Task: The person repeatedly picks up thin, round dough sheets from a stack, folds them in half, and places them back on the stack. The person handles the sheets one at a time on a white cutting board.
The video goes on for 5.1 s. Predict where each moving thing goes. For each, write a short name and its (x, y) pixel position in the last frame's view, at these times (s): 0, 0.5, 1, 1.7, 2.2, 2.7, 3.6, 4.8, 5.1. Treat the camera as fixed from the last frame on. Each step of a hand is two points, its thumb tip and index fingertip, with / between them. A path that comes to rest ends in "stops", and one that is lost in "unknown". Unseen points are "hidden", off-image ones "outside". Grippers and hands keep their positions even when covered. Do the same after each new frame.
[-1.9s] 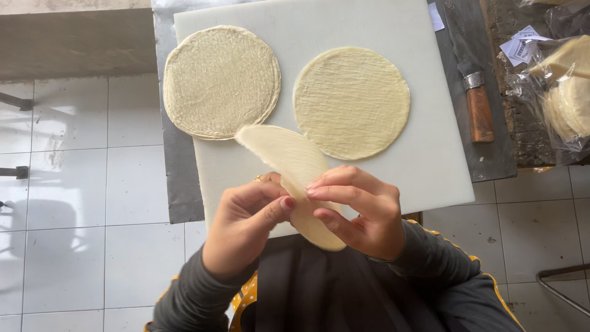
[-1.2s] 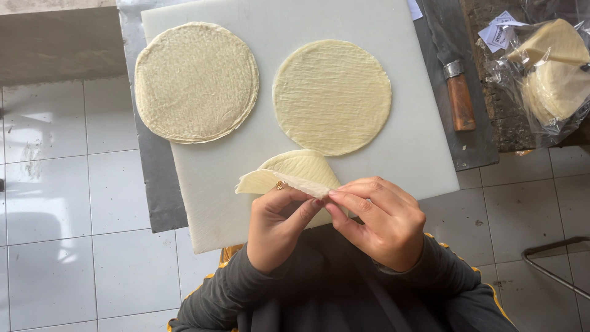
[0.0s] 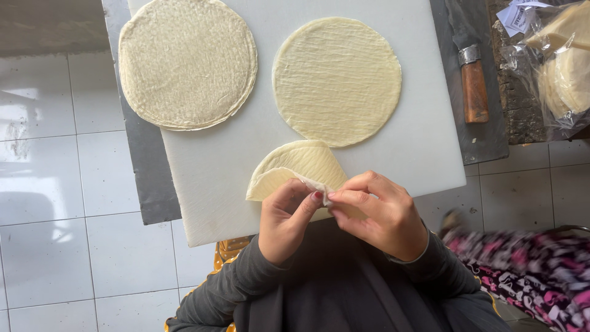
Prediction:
thin round dough sheet: (299, 172) (303, 173) (303, 173) (304, 172) (304, 170) (303, 171) (314, 80) (312, 63) (311, 63)
left hand: (319, 196)/(321, 193) (333, 207)/(332, 200) (334, 210)/(333, 204) (331, 207)/(322, 202) (324, 205)/(330, 195) (323, 198)/(316, 193) (289, 76)/(291, 77) (291, 73)/(304, 78) (291, 69)/(299, 51)
right hand: (333, 207)/(333, 193) (339, 201)/(344, 194) (348, 197)/(354, 196) (339, 201)/(349, 198) (344, 198)/(352, 196) (342, 195)/(333, 190) (311, 80)/(317, 77) (331, 66)/(327, 66) (329, 62)/(322, 46)

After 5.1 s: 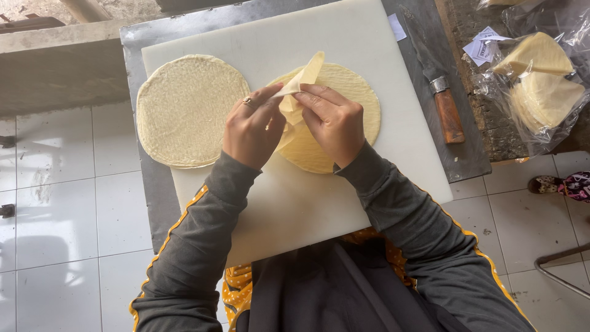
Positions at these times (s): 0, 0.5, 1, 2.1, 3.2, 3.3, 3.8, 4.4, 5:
thin round dough sheet: (291, 103) (293, 108) (290, 121) (290, 127) (287, 133) (287, 130) (279, 129) stops
left hand: (276, 109)/(281, 95) (279, 110)/(284, 94) (279, 114)/(286, 101) (280, 108)/(284, 94) (283, 109)/(282, 106) (280, 107)/(285, 99) (282, 109)/(263, 99) (266, 97)/(266, 96) (274, 100)/(274, 100)
right hand: (306, 101)/(298, 90) (310, 104)/(293, 90) (303, 106)/(295, 97) (308, 105)/(293, 91) (299, 106)/(297, 101) (302, 101)/(294, 94) (298, 105)/(309, 101) (309, 95)/(312, 101) (307, 98)/(306, 105)

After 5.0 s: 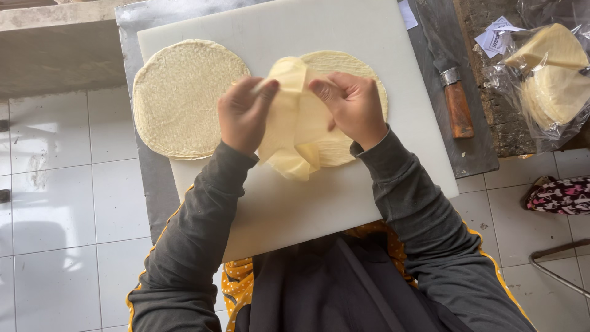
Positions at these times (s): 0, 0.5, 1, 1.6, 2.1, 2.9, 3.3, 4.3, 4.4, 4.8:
thin round dough sheet: (279, 120) (291, 129) (272, 105) (232, 95) (233, 120) (206, 125) (206, 125) (236, 131) (233, 129) (276, 152)
thin round dough sheet: (313, 115) (316, 129) (328, 97) (357, 82) (485, 120) (365, 142) (335, 109) (328, 107) (324, 101) (324, 101)
left hand: (277, 86)/(277, 87) (309, 112)/(292, 98) (260, 77)/(258, 75) (188, 84)/(180, 86) (214, 118)/(178, 98) (309, 118)/(301, 120) (288, 90)/(278, 68) (246, 106)/(234, 84) (240, 102)/(230, 88) (279, 148)/(263, 136)
right hand: (313, 86)/(311, 92) (304, 97)/(310, 101) (336, 64)/(334, 70) (405, 47)/(397, 54) (471, 81)/(457, 85) (401, 103)/(405, 113) (371, 85)/(374, 63) (367, 82)/(373, 65) (366, 77)/(374, 58) (299, 177)/(302, 145)

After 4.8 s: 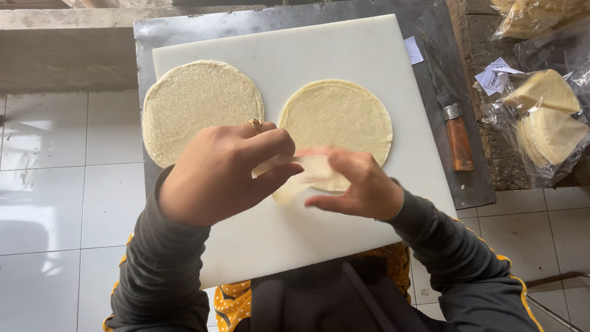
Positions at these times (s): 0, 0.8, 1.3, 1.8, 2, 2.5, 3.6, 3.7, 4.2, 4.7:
thin round dough sheet: (295, 180) (351, 108) (338, 131) stops
thin bunch of round dough sheets: (203, 116) (203, 116) (203, 116) (203, 116) (203, 116) (203, 116) (186, 118) (186, 116) (185, 116) (190, 122)
left hand: (292, 172)/(278, 160) (309, 131)/(308, 130) (291, 169)/(293, 166) (291, 177)/(295, 173) (293, 171)/(287, 163) (261, 137)/(255, 136) (228, 110)/(232, 108) (233, 115)/(236, 114) (236, 126)/(237, 124) (226, 119)/(224, 107)
right hand: (306, 200)/(311, 169) (388, 144)/(391, 139) (369, 181)/(369, 175) (368, 187)/(368, 182) (362, 198)/(367, 183) (301, 155)/(295, 151) (243, 128)/(237, 109) (244, 131)/(238, 114) (242, 136)/(238, 115) (255, 125)/(245, 114)

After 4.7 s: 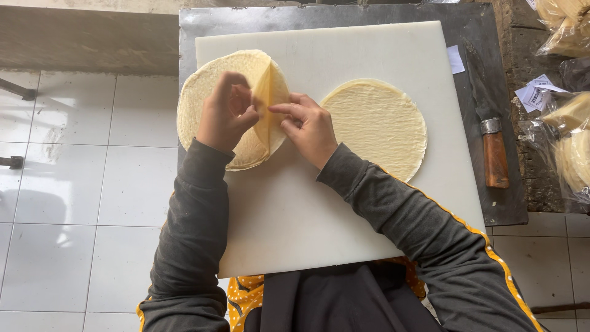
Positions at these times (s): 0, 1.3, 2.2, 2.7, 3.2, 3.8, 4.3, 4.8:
thin bunch of round dough sheets: (227, 109) (25, 133) (289, 163) (279, 172) (280, 170) (280, 168) (278, 166) (285, 166)
left hand: (255, 109)/(255, 97) (5, 171)/outside (224, 187)/(216, 165) (321, 210)/(315, 201) (319, 210)/(319, 205) (317, 212)/(316, 207) (317, 212)/(318, 205) (312, 208)/(310, 203)
right hand: (283, 118)/(274, 106) (271, 131)/(279, 99) (344, 178)/(339, 174) (327, 205)/(321, 194) (324, 205)/(321, 196) (330, 212)/(326, 203) (331, 213)/(329, 207) (334, 204)/(335, 191)

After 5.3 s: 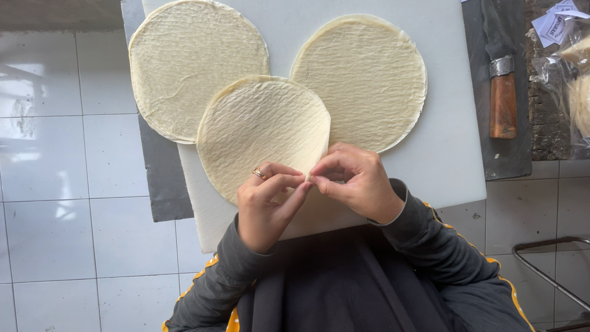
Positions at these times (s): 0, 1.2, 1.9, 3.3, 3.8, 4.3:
thin bunch of round dough sheets: (263, 140) (259, 143) (262, 160) (299, 198) (304, 194) (310, 192)
thin round dough sheet: hidden hidden (256, 156) (271, 203) stops
left hand: (309, 184)/(302, 180) (287, 178)/(296, 167) (276, 175)/(282, 163) (274, 175)/(276, 161) (266, 172)/(257, 168) (246, 179)/(252, 167)
right hand: (316, 180)/(315, 173) (319, 173)/(319, 168) (324, 168)/(316, 155) (323, 176)/(316, 167) (324, 169)/(325, 161) (332, 159)/(330, 150)

